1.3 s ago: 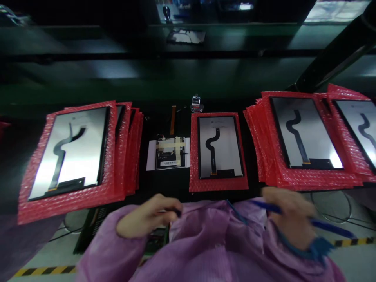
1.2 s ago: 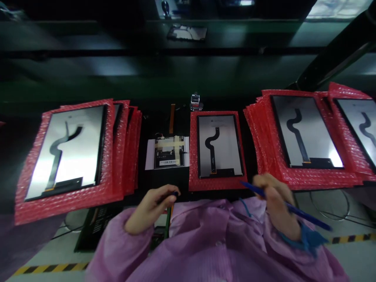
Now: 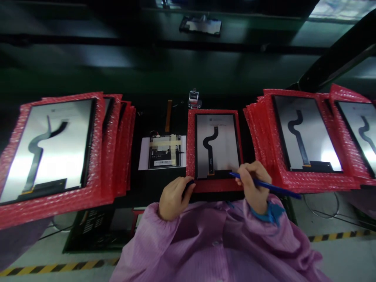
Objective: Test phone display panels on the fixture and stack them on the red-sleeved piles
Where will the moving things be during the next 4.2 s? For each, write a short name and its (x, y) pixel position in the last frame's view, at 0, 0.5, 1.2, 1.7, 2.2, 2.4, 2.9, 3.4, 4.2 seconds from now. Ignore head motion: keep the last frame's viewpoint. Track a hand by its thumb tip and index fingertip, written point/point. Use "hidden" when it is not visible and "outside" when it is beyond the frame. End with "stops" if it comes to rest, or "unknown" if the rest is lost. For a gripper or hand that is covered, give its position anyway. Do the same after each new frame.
blue marker pen: (266, 186) outside (305, 185) (257, 198) (237, 187) (229, 152) (241, 129) stops
orange ribbon cable: (169, 116) (169, 116) (169, 116) (169, 116) (169, 116) (169, 116) (174, 111) (166, 119) (180, 135)
small blue pen cap: (190, 184) (189, 184) (192, 191) (222, 211) hidden hidden hidden hidden hidden
left hand: (193, 183)/(194, 180) (193, 184)/(194, 182) (198, 191)/(200, 188) (232, 218)/(232, 212) (209, 199)/(202, 174) (204, 173)/(199, 147) (169, 125)/(166, 111) (160, 104)/(167, 110) (186, 134)/(187, 138)
right hand: (242, 170)/(243, 178) (334, 145)/(339, 161) unknown

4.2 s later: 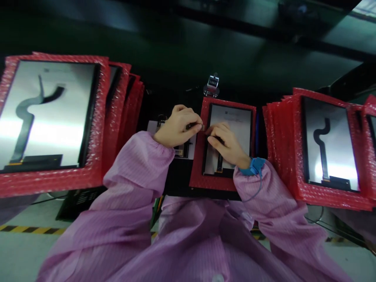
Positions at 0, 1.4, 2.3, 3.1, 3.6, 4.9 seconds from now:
display panel with black flex cable: (229, 142) (229, 142) (229, 142) (229, 142) (229, 142) (192, 134)
orange ribbon cable: (194, 126) (199, 132) (200, 132) (194, 128) (194, 128) hidden
left hand: (200, 126)/(199, 130) (204, 131)/(202, 136) (205, 134)/(202, 137) (186, 123)/(187, 125) (189, 156)/(188, 143) (190, 122)/(190, 107)
right hand: (208, 136)/(212, 144) (209, 134)/(211, 141) (208, 135)/(211, 142) (210, 135)/(208, 138) (225, 127)/(217, 128) (205, 163)/(207, 140)

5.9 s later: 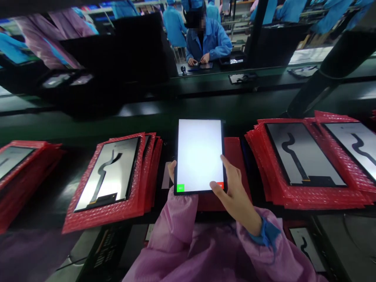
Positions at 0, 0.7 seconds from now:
right hand: (212, 181)/(220, 155) (198, 168)/(193, 159)

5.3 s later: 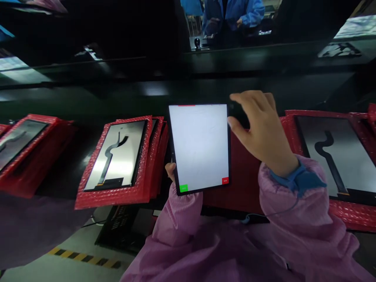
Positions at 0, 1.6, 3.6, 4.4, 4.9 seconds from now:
display panel with black flex cable: (200, 147) (204, 148) (214, 149) stops
clear protective film: hidden hidden (232, 140) (237, 166) (244, 164)
left hand: (172, 161)/(181, 146) (173, 162)/(185, 148) (189, 155)/(200, 145) (179, 149)/(201, 141) unknown
right hand: (231, 120)/(227, 102) (238, 124)/(230, 115) (238, 111)/(243, 120) (258, 131)/(260, 136) (260, 117)/(256, 120)

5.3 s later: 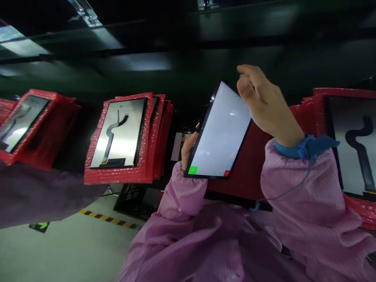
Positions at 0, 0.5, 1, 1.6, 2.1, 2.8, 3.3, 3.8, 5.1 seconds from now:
display panel with black flex cable: (220, 133) (238, 150) (237, 150) (243, 151) (242, 146) (241, 149) (241, 149) (241, 149) (172, 139)
red bubble-wrap sleeve: (244, 158) (244, 158) (244, 158) (244, 158) (244, 158) (244, 158) (244, 158) (244, 158) (171, 148)
orange ribbon cable: hidden (205, 122) (205, 122) (205, 122) (205, 122) (210, 134) (213, 137) (209, 118) (209, 118)
left hand: (196, 131)/(211, 128) (220, 149)/(227, 136) (198, 161)/(205, 150) (207, 166)/(211, 152) (209, 168)/(217, 153) (209, 133)/(214, 127) (213, 138)/(213, 143) (184, 128)/(186, 112) (145, 152)/(141, 149)
right hand: (239, 81)/(236, 70) (249, 95)/(251, 76) (249, 95)/(249, 83) (259, 105)/(277, 70) (267, 119)/(273, 103) (215, 140)/(216, 142) (217, 141)/(217, 145) (241, 116)/(235, 122) (264, 103)/(246, 109)

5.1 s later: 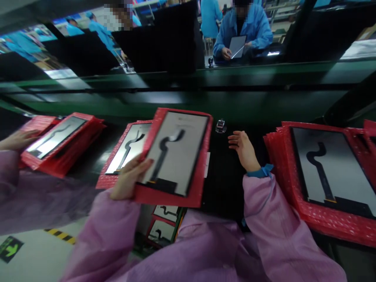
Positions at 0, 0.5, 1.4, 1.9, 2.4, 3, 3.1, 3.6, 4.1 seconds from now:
display panel with black flex cable: (175, 153) (161, 151) (136, 148) stops
red bubble-wrap sleeve: (174, 158) (158, 156) (133, 152) stops
display panel with black flex cable: (334, 169) (334, 169) (334, 169) (268, 179) (234, 171) stops
red bubble-wrap sleeve: (334, 175) (334, 175) (330, 177) (267, 187) (232, 176) stops
orange ribbon cable: (204, 138) (204, 138) (204, 138) (204, 138) (204, 138) (202, 133) (200, 137) (192, 128) (201, 137)
right hand: (244, 130)/(234, 134) (232, 137)/(228, 139) (311, 210)/(310, 212) (254, 237)/(248, 227) (235, 207)/(241, 190) (224, 172)/(230, 153) (223, 171)/(230, 153) (220, 172)/(222, 151) (228, 150)/(219, 160)

